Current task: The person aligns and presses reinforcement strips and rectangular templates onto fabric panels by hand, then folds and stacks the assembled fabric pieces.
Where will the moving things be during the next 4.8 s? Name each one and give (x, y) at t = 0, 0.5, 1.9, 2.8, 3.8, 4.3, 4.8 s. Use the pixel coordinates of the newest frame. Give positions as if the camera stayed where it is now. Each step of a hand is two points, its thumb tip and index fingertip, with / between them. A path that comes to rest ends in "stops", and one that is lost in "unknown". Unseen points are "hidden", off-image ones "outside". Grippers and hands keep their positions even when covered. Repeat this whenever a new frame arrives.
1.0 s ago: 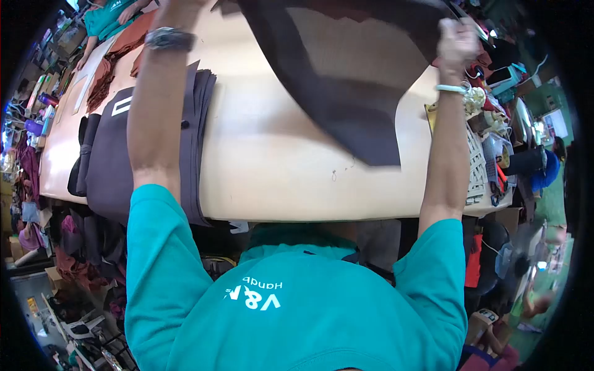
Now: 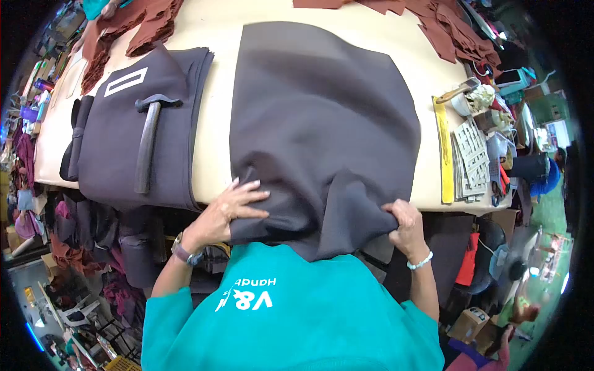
dark grey fabric panel: (325, 148) (310, 246) (327, 158) (328, 184) (302, 168) (316, 167) (320, 163)
yellow strip template: (445, 150) (445, 150) (445, 150) (432, 152) (326, 124) (332, 122) (332, 122)
left hand: (252, 231)/(265, 219) (250, 267)/(258, 256) (338, 173)/(335, 133) (356, 210)/(362, 170) (356, 217)/(369, 182) (354, 217)/(370, 183) (309, 161)/(297, 121)
right hand: (394, 224)/(388, 209) (386, 273)/(385, 263) (355, 147)/(375, 121) (429, 160)/(452, 150) (355, 136)/(369, 99) (410, 201)/(422, 183) (361, 176)/(391, 152)

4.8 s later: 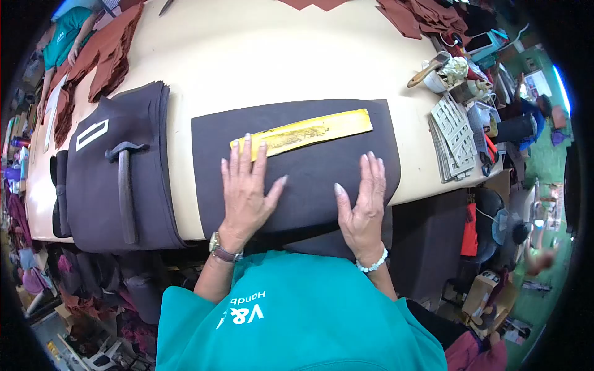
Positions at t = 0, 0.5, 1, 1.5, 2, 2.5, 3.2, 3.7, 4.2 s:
yellow strip template: (303, 132) (303, 132) (302, 134) (296, 118) (297, 116) (297, 116) (294, 117) stops
left hand: (283, 180)/(263, 143) (272, 182)/(246, 151) (245, 169)/(224, 143) (232, 145)/(219, 126) (236, 145)/(227, 126) (238, 145)/(227, 125) (235, 145)/(231, 131) stops
right hand: (339, 187)/(366, 157) (399, 206)/(420, 189) (371, 128)/(380, 115) (363, 132)/(374, 112) (365, 132)/(375, 113) (363, 130)/(371, 112) (360, 132)/(360, 118) stops

